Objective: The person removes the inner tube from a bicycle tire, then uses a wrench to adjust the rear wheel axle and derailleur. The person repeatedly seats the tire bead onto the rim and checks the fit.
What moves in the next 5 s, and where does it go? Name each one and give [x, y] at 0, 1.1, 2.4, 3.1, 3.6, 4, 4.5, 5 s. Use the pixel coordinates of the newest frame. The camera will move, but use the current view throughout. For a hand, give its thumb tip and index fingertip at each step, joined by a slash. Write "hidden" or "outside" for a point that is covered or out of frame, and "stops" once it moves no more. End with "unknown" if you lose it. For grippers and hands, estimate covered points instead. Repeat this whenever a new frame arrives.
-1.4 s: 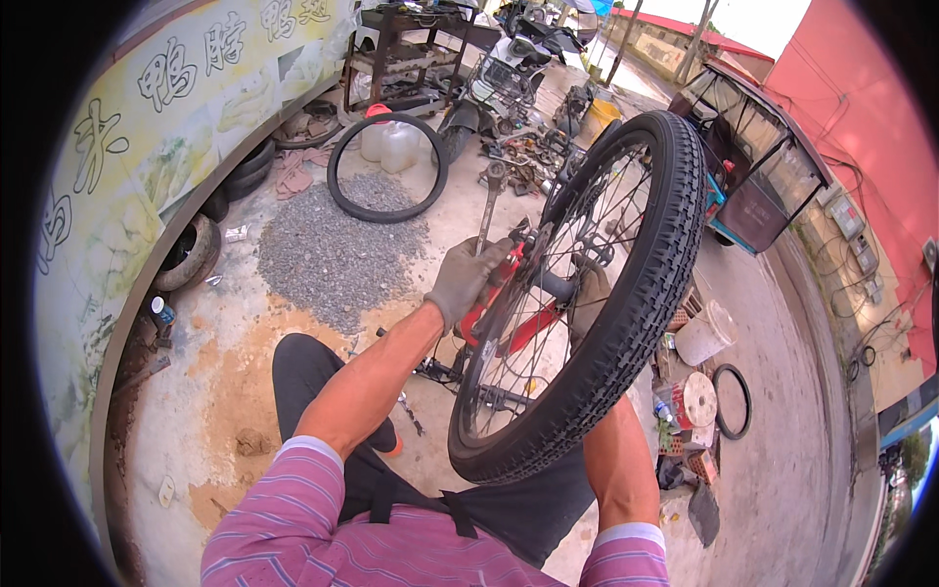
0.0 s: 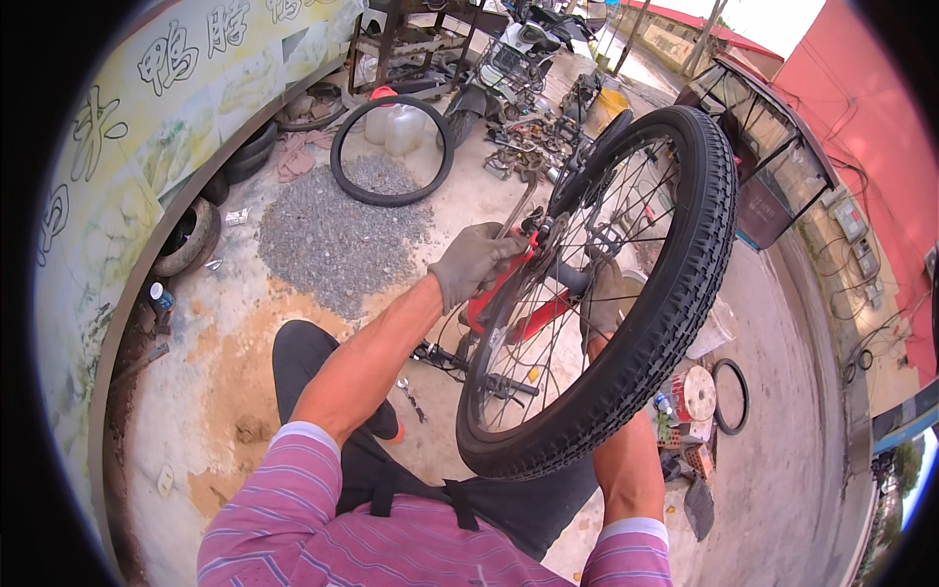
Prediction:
offset ring wrench: [509, 223] [516, 227] [508, 224] [508, 228] [478, 266] [475, 278] [469, 283] [458, 260]
left hand: [523, 240]/[518, 248] [522, 242]/[522, 246] [521, 243]/[523, 246] [512, 240]/[516, 252] [467, 290]/[470, 288] [467, 303]/[462, 287] [474, 312]/[472, 293] [465, 288]/[467, 279]

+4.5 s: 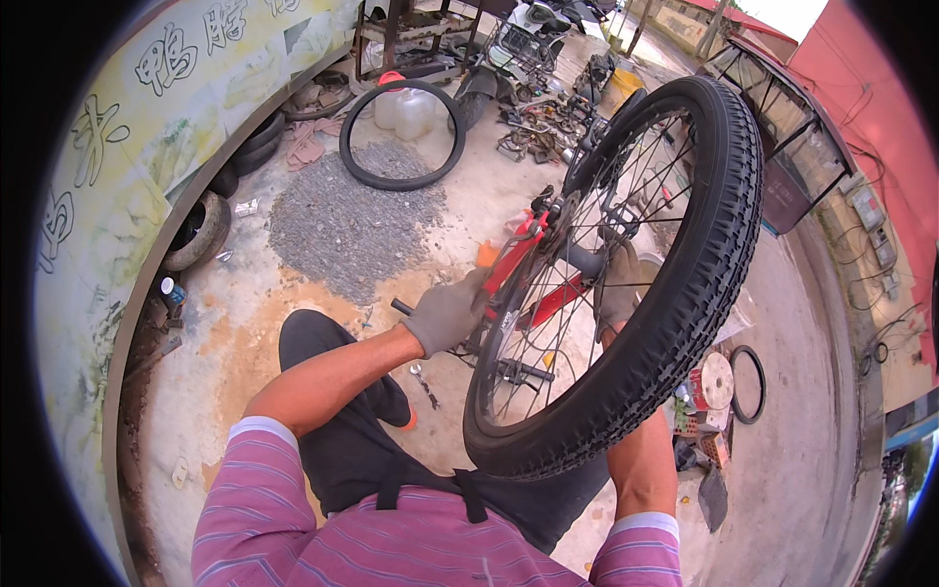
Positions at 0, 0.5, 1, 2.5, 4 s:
offset ring wrench: [478, 267] [467, 243] [476, 264] [474, 253] [478, 265]
left hand: [484, 297]/[482, 277] [474, 272]/[477, 262] [457, 297]/[460, 272] [468, 286]/[469, 274] [476, 288]/[482, 271]

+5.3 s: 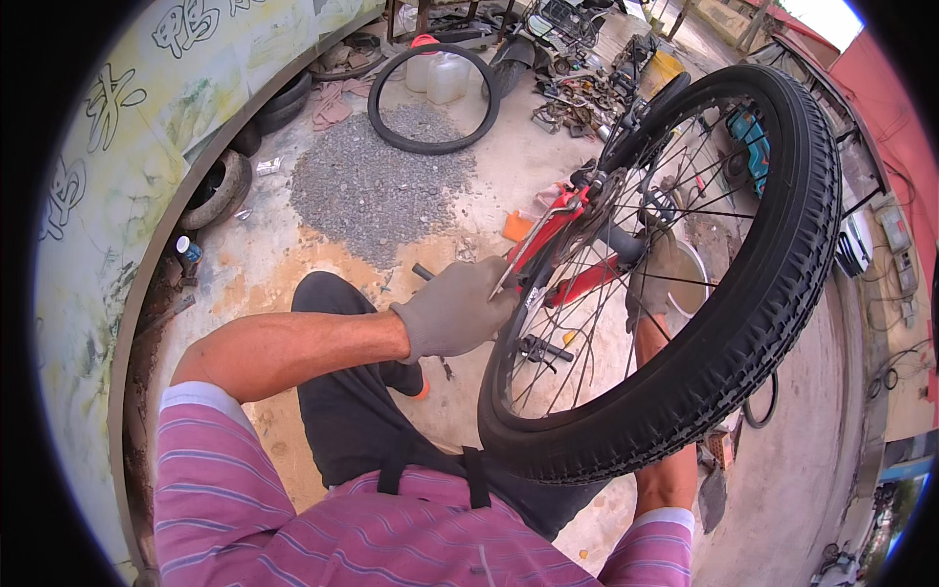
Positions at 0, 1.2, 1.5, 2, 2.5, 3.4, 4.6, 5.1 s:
offset ring wrench: [516, 260] [509, 242] [511, 237] [504, 240] [498, 243] [479, 245] [527, 248] [526, 256]
left hand: [509, 294]/[500, 286] [498, 286]/[498, 267] [517, 280]/[484, 286] [461, 290]/[457, 288] [495, 294]/[489, 276] [483, 285]/[480, 277] [520, 295]/[497, 298] [515, 292]/[503, 288]

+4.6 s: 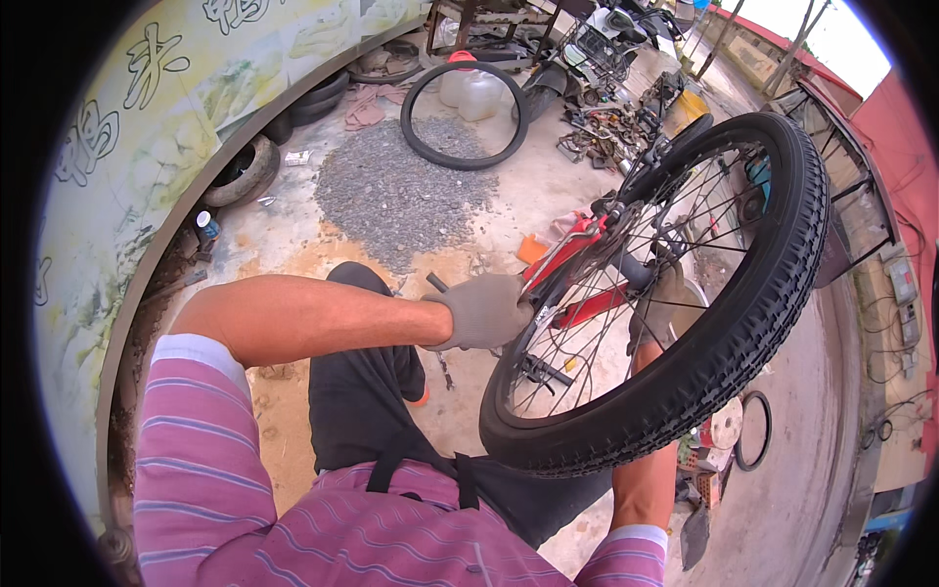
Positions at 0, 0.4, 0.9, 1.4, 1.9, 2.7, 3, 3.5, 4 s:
offset ring wrench: [544, 266] [541, 274] [506, 242] [439, 299] [444, 311] stops
bicycle front wheel with black tire: [643, 283] [643, 283] [643, 283] [633, 289] [651, 295] [659, 299] stops
left hand: [533, 308]/[510, 310] [528, 306]/[516, 302] [503, 280]/[501, 288] [442, 325]/[443, 333] stops
right hand: [660, 267]/[648, 261] [666, 267]/[655, 256] [723, 240]/[711, 227] [617, 374]/[630, 351] [572, 383]/[572, 370] [562, 380]/[550, 371] [547, 372]/[522, 368] [539, 371]/[506, 372] [528, 376]/[502, 374]

